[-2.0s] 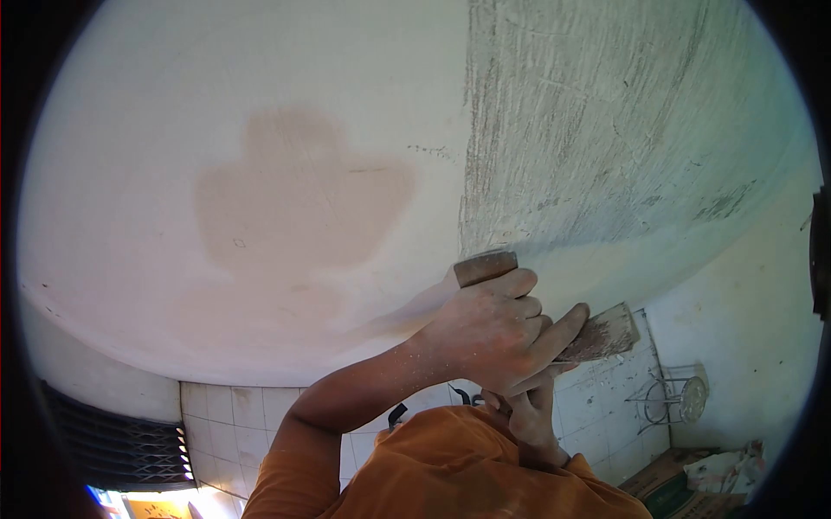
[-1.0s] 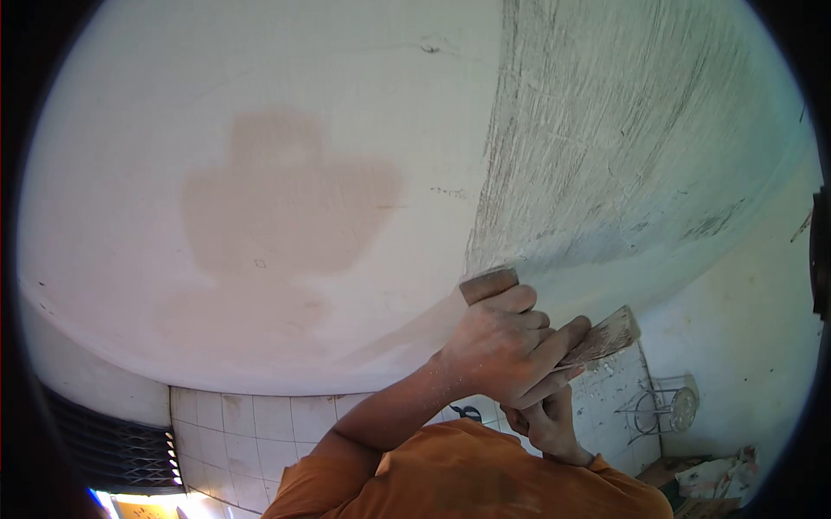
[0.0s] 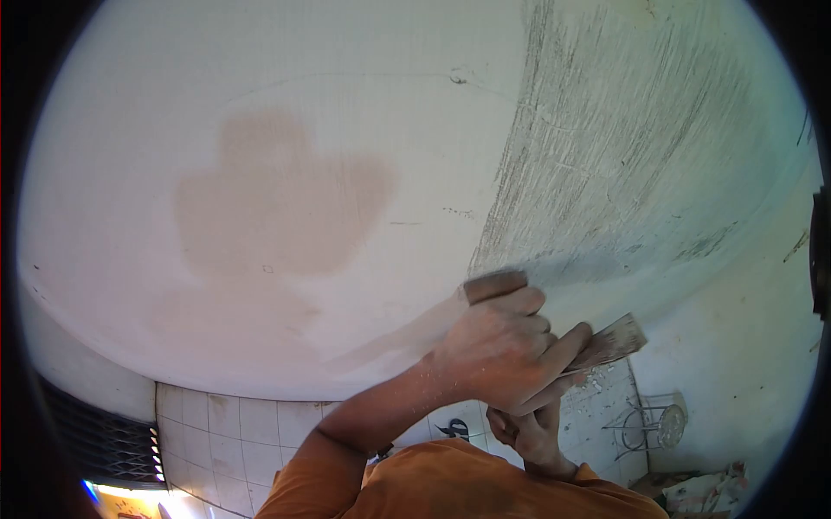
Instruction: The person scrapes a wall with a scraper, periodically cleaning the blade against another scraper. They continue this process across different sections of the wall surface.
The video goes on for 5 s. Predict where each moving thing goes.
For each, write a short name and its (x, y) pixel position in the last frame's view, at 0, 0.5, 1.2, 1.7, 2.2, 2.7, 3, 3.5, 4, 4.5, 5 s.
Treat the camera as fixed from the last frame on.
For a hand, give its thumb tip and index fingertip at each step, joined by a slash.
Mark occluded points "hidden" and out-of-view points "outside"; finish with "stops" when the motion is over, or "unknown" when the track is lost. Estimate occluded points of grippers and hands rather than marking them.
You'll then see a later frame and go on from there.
rusty wide scraper with green handle: (496, 287) (488, 293) (522, 257) (500, 270) (523, 239) (522, 243) (520, 235) (556, 171) (566, 171) (548, 182) (572, 95)
narrow paint-flecked scraper: (606, 345) (598, 353) (647, 340) (621, 339) (656, 324) (660, 321) (662, 311) (725, 273) (734, 272) (702, 280) (765, 229)
left hand: (563, 381)/(574, 334) (560, 377)/(569, 325) (590, 379)/(602, 322) (586, 371)/(582, 315) (599, 364)/(610, 314) (618, 353)/(600, 312) (619, 344)/(616, 300) (666, 321)/(642, 283) (670, 307)/(641, 279) (668, 308)/(628, 286) (697, 276)/(658, 255)
right hand: (512, 388)/(501, 414) (502, 400)/(493, 427) (528, 392)/(512, 413) (513, 390)/(494, 407) (526, 393)/(506, 403) (541, 388)/(515, 400) (549, 387)/(525, 382) (578, 380)/(551, 373) (584, 373)/(556, 364) (566, 372)/(530, 386) (600, 353)/(551, 363)

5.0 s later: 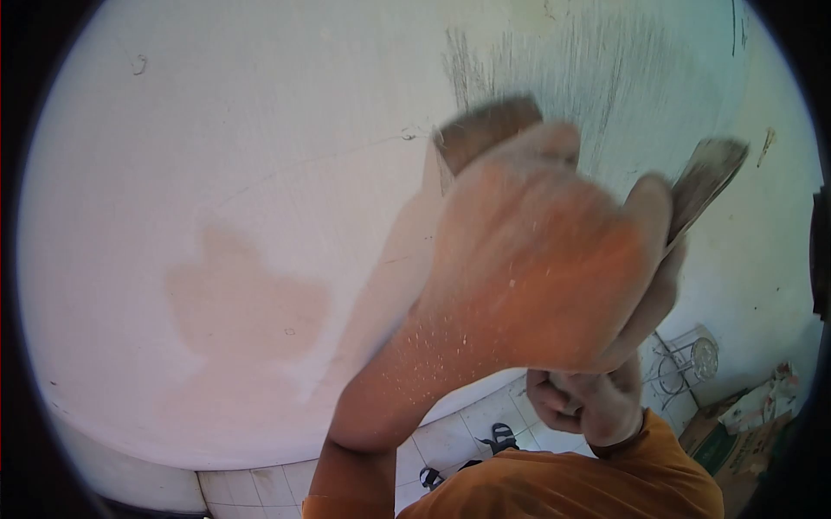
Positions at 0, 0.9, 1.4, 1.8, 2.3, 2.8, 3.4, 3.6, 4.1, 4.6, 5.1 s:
rusty wide scraper with green handle: (490, 134) (502, 190) (475, 238) (473, 179) (461, 237) (480, 222) (474, 278) (464, 260) (441, 308) (503, 371) (464, 375)
narrow paint-flecked scraper: (699, 188) (668, 244) (616, 267) (638, 216) (609, 268) (634, 263) (601, 303) (599, 284) (540, 312) (460, 453) (456, 438)
left hand: (641, 251)/(600, 246) (615, 300)/(607, 258) (585, 305)/(565, 280) (599, 261)/(587, 226) (572, 304)/(568, 267) (592, 310)/(582, 275) (577, 338)/(555, 315) (565, 326)/(561, 292) (526, 339)/(521, 315) (471, 428)/(460, 425) (496, 414)/(467, 412)
right hand: (572, 341)/(537, 358) (547, 365)/(522, 362) (528, 366)/(514, 382) (532, 329)/(521, 342) (517, 355)/(509, 375) (526, 360)/(515, 384) (519, 384)/(512, 401) (516, 374)/(511, 391) (484, 381)/(489, 394) (520, 400)/(505, 394) (499, 380)/(513, 380)

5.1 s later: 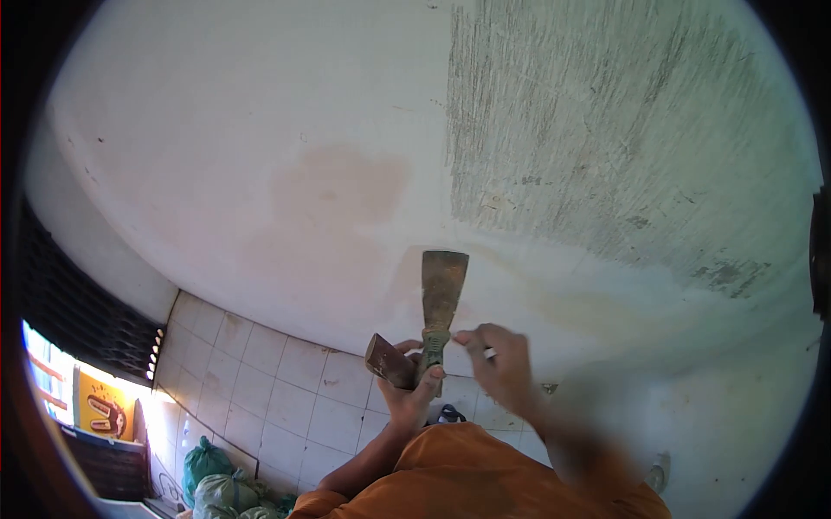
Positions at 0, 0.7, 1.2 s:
rusty wide scraper with green handle: (439, 311) (450, 261) (455, 260)
narrow paint-flecked scraper: (391, 362) (384, 341) (392, 349)
right hand: (464, 336)/(476, 347) (382, 311)/(376, 301) (404, 301)/(402, 298)

